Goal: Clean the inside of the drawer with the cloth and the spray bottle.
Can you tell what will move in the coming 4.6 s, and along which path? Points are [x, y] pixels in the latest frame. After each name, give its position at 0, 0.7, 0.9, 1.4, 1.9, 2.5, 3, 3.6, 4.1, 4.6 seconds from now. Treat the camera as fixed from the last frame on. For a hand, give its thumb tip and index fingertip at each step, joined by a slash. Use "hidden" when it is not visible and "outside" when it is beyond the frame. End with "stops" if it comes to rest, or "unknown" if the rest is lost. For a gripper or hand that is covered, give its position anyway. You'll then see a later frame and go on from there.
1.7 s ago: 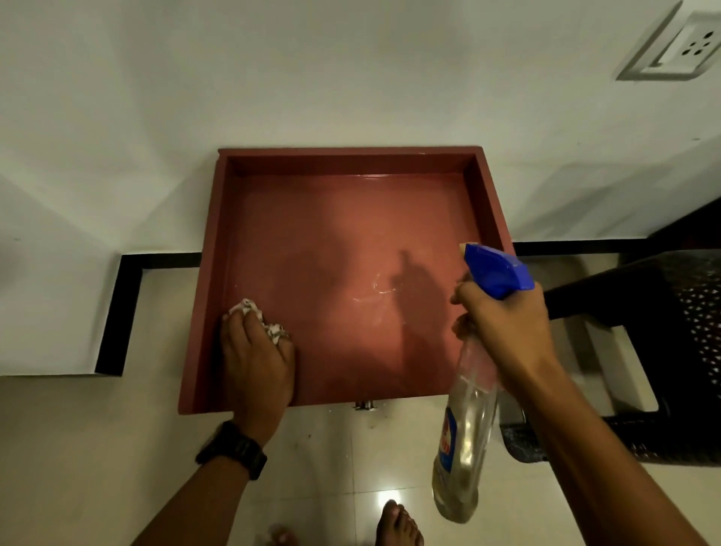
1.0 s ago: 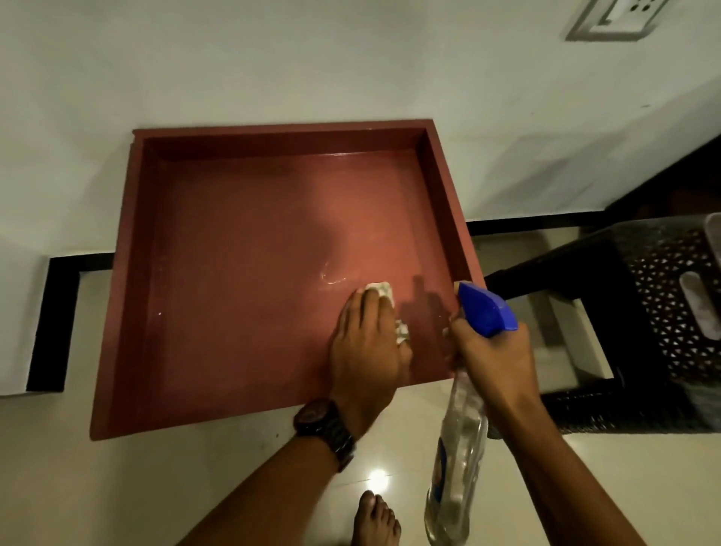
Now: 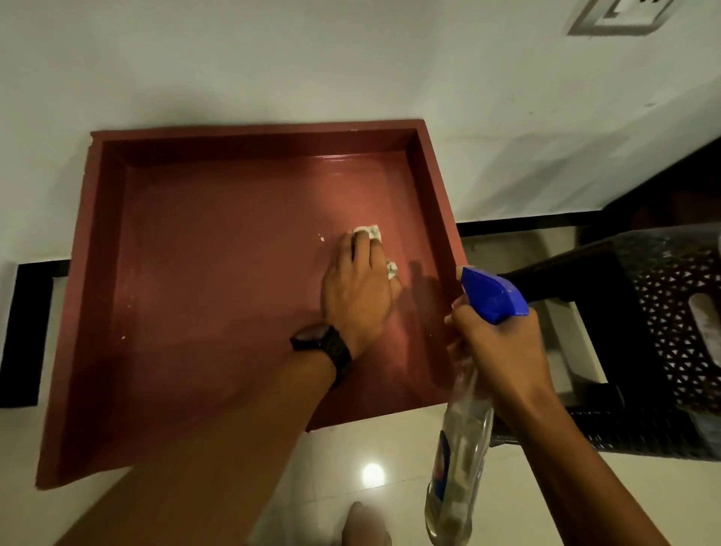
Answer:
white checkered cloth: [375, 247] [420, 205] [367, 180] [220, 198] [167, 218] [156, 279] [158, 310] [351, 369] [280, 296] [442, 293]
clear spray bottle with blue head: [469, 411] [481, 383] [471, 380] [408, 372] [378, 384] [366, 376] [393, 390] [451, 415] [494, 388] [525, 380]
left hand: [386, 271]/[368, 245] [424, 234]/[414, 204] [371, 199]/[359, 177] [232, 215]/[212, 197] [184, 238]/[155, 206] [172, 300]/[142, 267] [179, 334]/[142, 300] [366, 400]/[346, 358] [295, 312]/[270, 283] [449, 324]/[441, 284]
right hand: [454, 309]/[455, 311] [462, 299]/[474, 296] [454, 295]/[455, 296] [384, 272]/[385, 267] [353, 281]/[351, 277] [341, 268]/[339, 254] [359, 283]/[360, 268] [417, 301]/[421, 290] [460, 266]/[469, 257] [499, 262]/[503, 258]

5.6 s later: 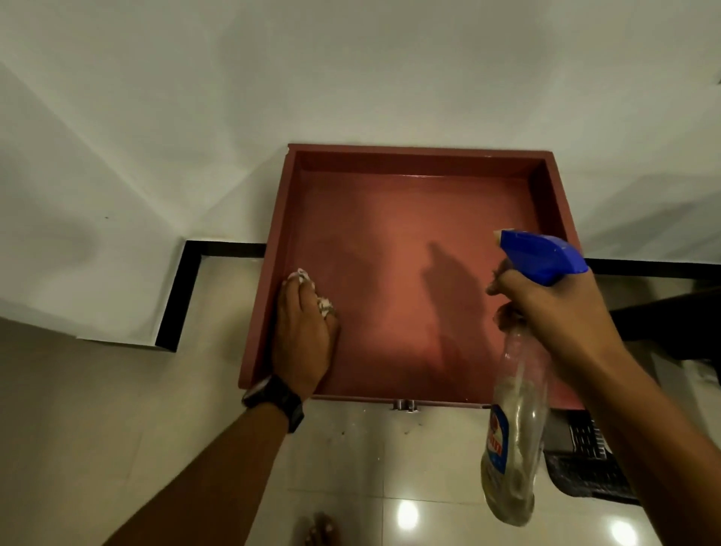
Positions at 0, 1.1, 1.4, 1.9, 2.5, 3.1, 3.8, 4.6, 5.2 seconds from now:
white checkered cloth: [312, 292] [327, 187] [328, 190] [348, 179] [534, 193] [554, 311] [311, 333] [321, 250] [329, 194]
clear spray bottle with blue head: [523, 377] [508, 319] [526, 309] [575, 314] [612, 303] [595, 326] [521, 366] [485, 353] [503, 328]
left hand: [325, 307]/[304, 280] [334, 198]/[314, 182] [334, 202]/[314, 186] [355, 189]/[334, 182] [533, 203]/[529, 182] [565, 343]/[565, 317] [320, 354]/[302, 321] [327, 264]/[308, 241] [332, 204]/[316, 189]
right hand: [494, 279]/[500, 268] [485, 238]/[486, 228] [506, 216]/[508, 204] [555, 221]/[553, 223] [595, 211]/[595, 207] [564, 220]/[565, 210] [484, 259]/[486, 241] [457, 259]/[459, 254] [479, 249]/[477, 246]

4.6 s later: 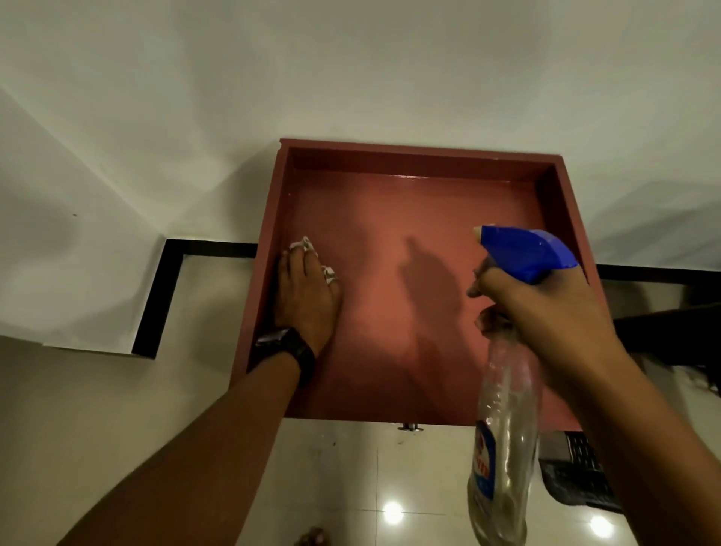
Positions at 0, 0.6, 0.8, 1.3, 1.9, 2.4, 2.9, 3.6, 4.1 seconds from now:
white checkered cloth: [315, 257] [324, 195] [333, 179] [421, 161] [505, 167] [566, 180] [623, 325] [540, 410] [266, 375]
clear spray bottle with blue head: [510, 388] [529, 360] [559, 348] [630, 350] [708, 366] outside outside outside [616, 497]
left hand: [323, 272]/[302, 247] [327, 206]/[310, 189] [338, 185]/[315, 172] [423, 164]/[409, 147] [502, 165]/[497, 156] [563, 198]/[559, 193] [623, 359]/[626, 351] [532, 404]/[534, 401] [245, 356]/[246, 331]
right hand: [477, 279]/[479, 273] [500, 267]/[498, 264] [532, 263]/[531, 264] [606, 260]/[602, 262] [682, 271]/[680, 269] outside outside outside [572, 365]/[571, 347]

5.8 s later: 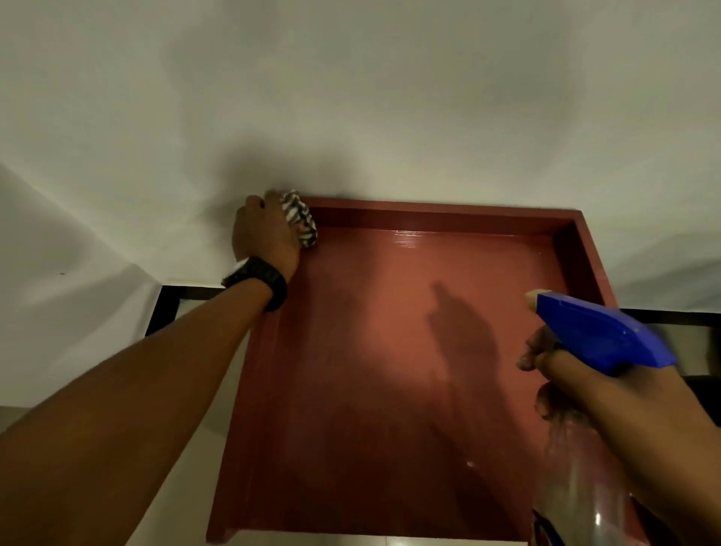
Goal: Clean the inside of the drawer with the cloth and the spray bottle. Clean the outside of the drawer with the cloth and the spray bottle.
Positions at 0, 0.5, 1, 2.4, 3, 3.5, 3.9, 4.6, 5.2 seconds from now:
white checkered cloth: hidden hidden hidden [379, 431] [347, 434] [297, 529] [296, 536] [280, 517] [303, 498]

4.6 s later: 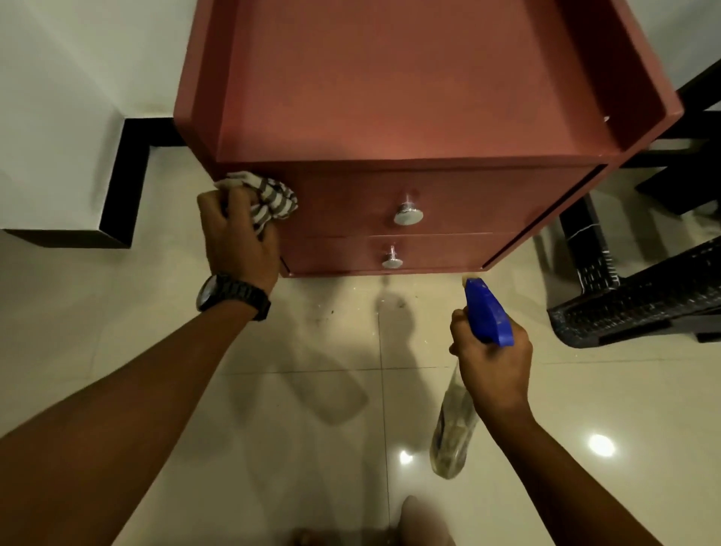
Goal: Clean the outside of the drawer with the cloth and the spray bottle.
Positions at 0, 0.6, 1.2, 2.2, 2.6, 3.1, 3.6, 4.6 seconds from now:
white checkered cloth: [263, 198] [289, 223] [432, 228] [317, 185] [457, 183] [550, 183] [549, 205] [415, 263]
clear spray bottle with blue head: [464, 383] [466, 415] [499, 380] [506, 350] [534, 345] [564, 352] [576, 352] [530, 331]
left hand: [258, 222]/[251, 200] [289, 246]/[280, 227] [442, 246]/[434, 234] [333, 207]/[310, 189] [465, 204]/[471, 187] [558, 199]/[555, 200] [555, 223]/[550, 227] [420, 277]/[415, 276]
right hand: [454, 315]/[459, 323] [449, 361]/[452, 360] [497, 337]/[499, 345] [510, 297]/[511, 293] [542, 296]/[540, 290] [577, 307]/[576, 300] [592, 310]/[595, 305] [543, 292]/[543, 291]

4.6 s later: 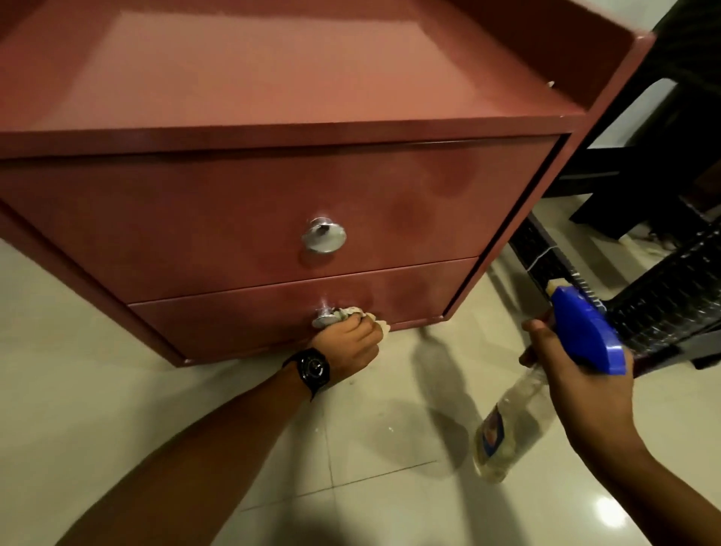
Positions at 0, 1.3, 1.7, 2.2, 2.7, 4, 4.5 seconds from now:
white checkered cloth: [360, 320] [364, 303] [321, 306] [244, 271] [114, 212] [155, 231] [184, 322]
clear spray bottle with blue head: [536, 386] [512, 383] [457, 373] [433, 361] [404, 345] [379, 396] [382, 409]
left hand: [369, 338]/[363, 337] [373, 319]/[370, 326] [328, 317]/[332, 319] unknown
right hand: [536, 324]/[536, 321] [504, 320]/[504, 317] [449, 310]/[447, 300] unknown

